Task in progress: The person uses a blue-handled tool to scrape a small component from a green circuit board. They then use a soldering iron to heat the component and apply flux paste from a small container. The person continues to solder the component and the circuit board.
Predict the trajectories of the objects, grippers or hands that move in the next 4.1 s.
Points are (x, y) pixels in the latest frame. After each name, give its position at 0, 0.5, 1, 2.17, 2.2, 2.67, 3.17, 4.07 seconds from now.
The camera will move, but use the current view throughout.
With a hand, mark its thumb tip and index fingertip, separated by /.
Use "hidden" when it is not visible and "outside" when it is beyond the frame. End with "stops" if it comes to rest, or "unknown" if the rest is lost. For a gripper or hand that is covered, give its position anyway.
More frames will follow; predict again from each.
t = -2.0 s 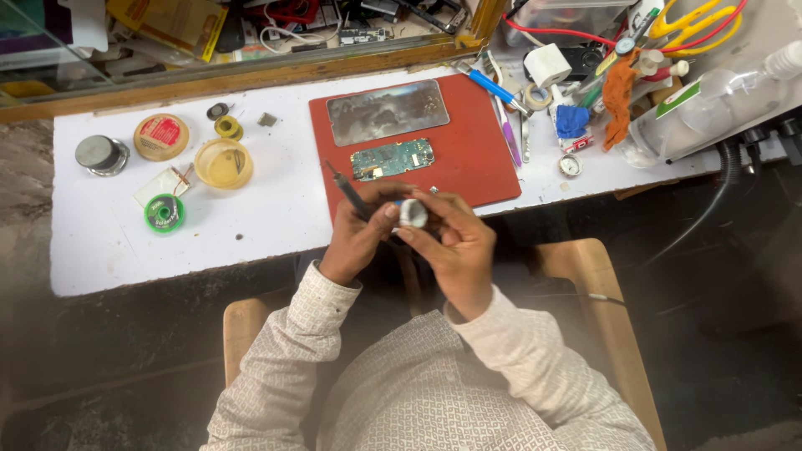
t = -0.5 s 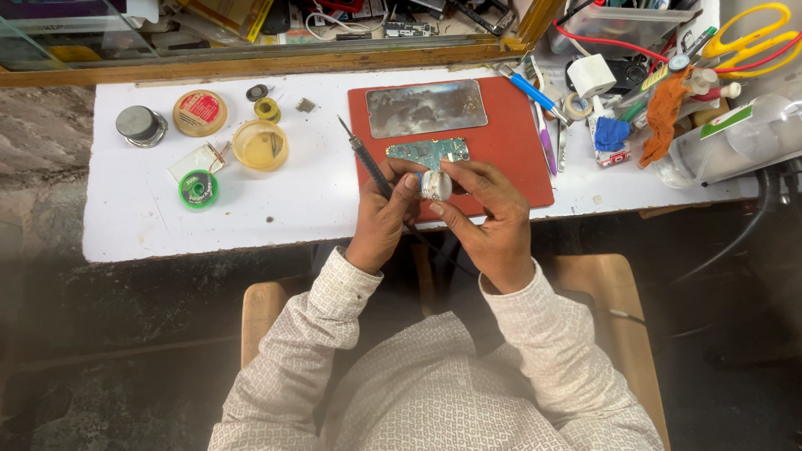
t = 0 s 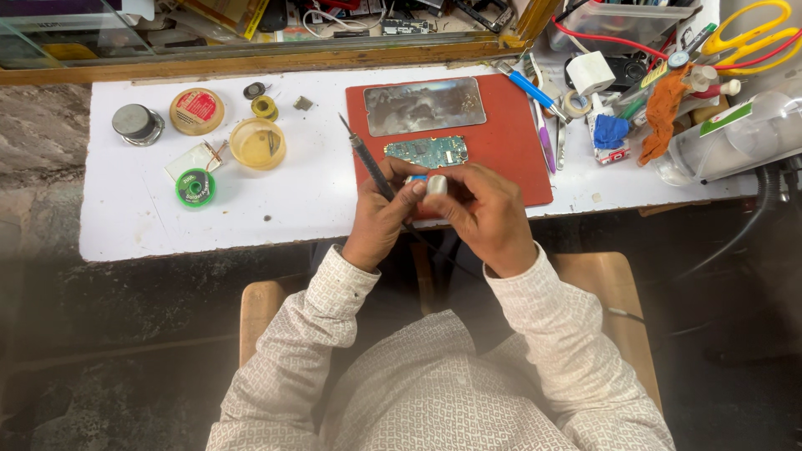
black soldering iron: (370, 163) (376, 163) (384, 155) (374, 149) (374, 149) (350, 156) (332, 168) (334, 167)
small paste jar with blue and orange label: (422, 184) (426, 187) (427, 181) (161, 196) stops
small white jar cap: (437, 185) (440, 190) (442, 179) (148, 191) stops
left hand: (422, 184)/(424, 178) (422, 179)/(425, 175) (430, 175)/(431, 168) (413, 161)/(422, 166) (411, 161)/(421, 166) (385, 162)/(396, 178) (369, 168)/(377, 193) (371, 167)/(380, 191)
right hand: (434, 196)/(440, 183) (438, 194)/(452, 161) (440, 183)/(446, 170) (145, 313)/(121, 277) (160, 332)/(137, 301) (456, 138)/(453, 126) unknown

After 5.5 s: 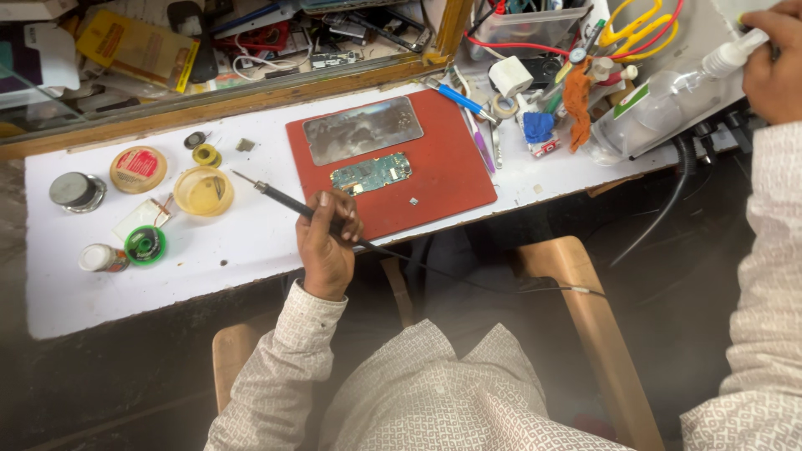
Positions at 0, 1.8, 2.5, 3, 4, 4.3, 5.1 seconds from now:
black soldering iron: (289, 202) (298, 226) (304, 221) (304, 218) (243, 210) (251, 202) (247, 196)
thin metal blade: hidden hidden (244, 184) (230, 175) (304, 159) (306, 158) (313, 163)
left hand: (325, 195)/(338, 217) (329, 208)/(345, 231) (336, 208)/(352, 216) (336, 205)/(351, 206) (307, 178)/(285, 169) (307, 176)/(303, 169) (309, 177)/(311, 178)

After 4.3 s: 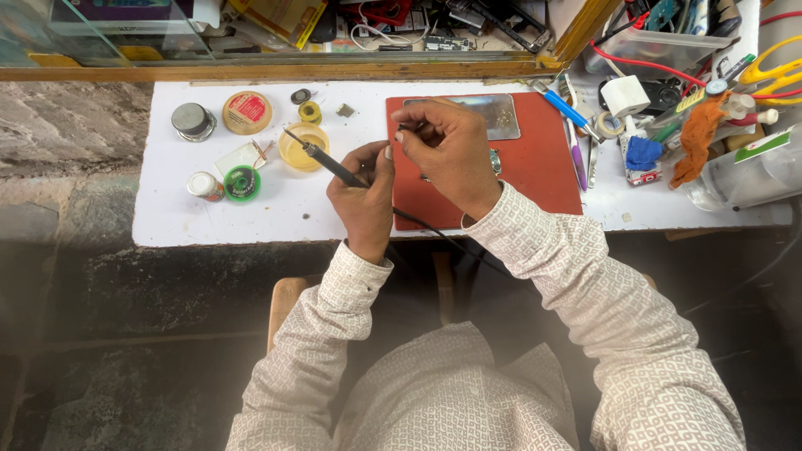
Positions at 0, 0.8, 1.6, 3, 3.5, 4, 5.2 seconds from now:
black soldering iron: (331, 165) (329, 159) (358, 152) (367, 157) stops
thin metal blade: (395, 135) (404, 141) (518, 163) hidden hidden hidden hidden
left hand: (388, 152)/(385, 145) (389, 154)/(390, 155) (414, 163)/(406, 173) (402, 173)/(407, 167) stops
right hand: (402, 133)/(397, 118) (419, 125)/(414, 122) (532, 164)/(528, 164) outside outside outside outside

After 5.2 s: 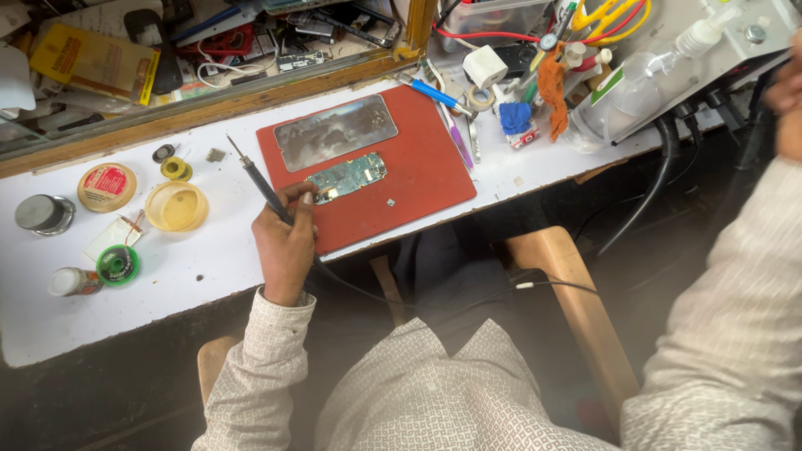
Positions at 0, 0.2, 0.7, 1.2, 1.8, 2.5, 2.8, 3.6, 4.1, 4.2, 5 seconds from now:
black soldering iron: (266, 189) (266, 190) (270, 193) (273, 192) (264, 194) (307, 216) (403, 231) (490, 227) (491, 230) (490, 230) (306, 268)
thin metal blade: hidden (532, 141) (397, 92) stops
left hand: (307, 196)/(313, 190) (308, 198)/(313, 190) (308, 197)/(315, 191) (312, 196)/(317, 189) (300, 196)/(312, 193) (336, 214)/(390, 208) (435, 222)/(462, 220) (380, 220)/(374, 217) (397, 213)/(386, 205) (393, 224)/(386, 218) (313, 261)/(346, 273)
right hand: (759, 58)/(759, 39) (555, 150)/(548, 139) (406, 95)/(406, 92) (417, 92)/(414, 85) (500, 116)/(494, 106) (424, 404)/(417, 365) (450, 327)/(476, 250) (527, 246)/(528, 238) (533, 240)/(517, 229) (530, 243)/(516, 230) (375, 379)/(353, 337)

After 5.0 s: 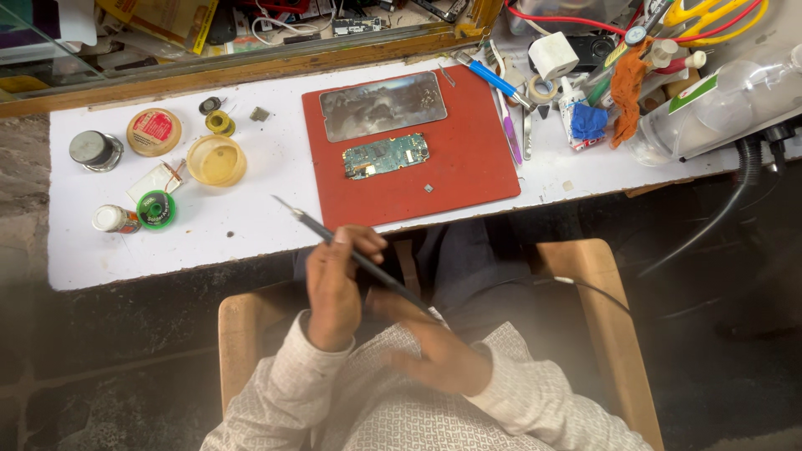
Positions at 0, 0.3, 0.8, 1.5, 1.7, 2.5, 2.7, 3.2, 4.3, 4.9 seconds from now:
black soldering iron: (332, 239) (282, 247) (184, 252) (140, 246) (139, 244) (88, 235) (130, 251) (276, 269) (277, 248) (235, 249)
small paste jar with blue and orange label: (123, 222) (123, 222) (123, 222) (123, 222) (123, 222) (118, 221) (154, 230) (293, 283) (282, 269) (236, 273)
small white jar cap: (108, 218) (108, 218) (108, 218) (108, 218) (108, 218) (112, 215) (154, 222) (309, 269) (316, 250) (283, 244)
left hand: (340, 234)/(370, 251) (298, 242)/(318, 262) (246, 223)/(224, 248) (203, 218)/(175, 235) (200, 218)/(163, 224) (147, 207)/(119, 209) (199, 217)/(153, 215) (336, 261)/(293, 261) (302, 249)/(314, 228) (264, 248)/(278, 232)
right hand: (384, 360)/(368, 315) outside (458, 85)/(465, 87) (453, 72)/(465, 75) (454, 74)/(467, 78) (470, 60)/(475, 72) (457, 122)/(462, 126) (333, 268)/(331, 232) (321, 258)/(316, 225) (299, 255)/(287, 221)

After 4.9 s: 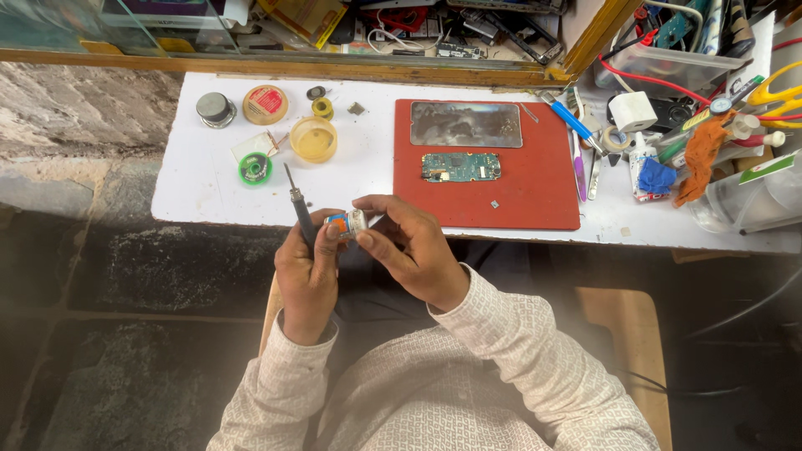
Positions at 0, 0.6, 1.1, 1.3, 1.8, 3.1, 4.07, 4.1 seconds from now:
black soldering iron: (305, 220) (275, 211) (269, 214) (294, 205) (349, 170) (362, 172) stops
small paste jar with blue and orange label: (341, 225) (322, 205) (316, 201) (339, 197) (389, 175) (396, 188) stops
small white jar cap: (357, 222) (369, 164) (349, 147) stops
thin metal blade: (529, 113) (529, 113) (529, 113) (529, 113) (524, 110) (416, 186) (434, 192) (434, 193)
left hand: (331, 225)/(343, 215) (302, 208)/(317, 200) (307, 213)/(308, 193) (331, 209)/(328, 185) (378, 184)/(383, 165) (378, 182)/(399, 174) stops
right hand: (359, 239)/(354, 207) (365, 176)/(367, 154) (414, 142)/(424, 134) (531, 108)/(542, 107) (528, 119)/(536, 125) (421, 198)/(421, 188) (453, 197)/(448, 199) (453, 198)/(448, 200)

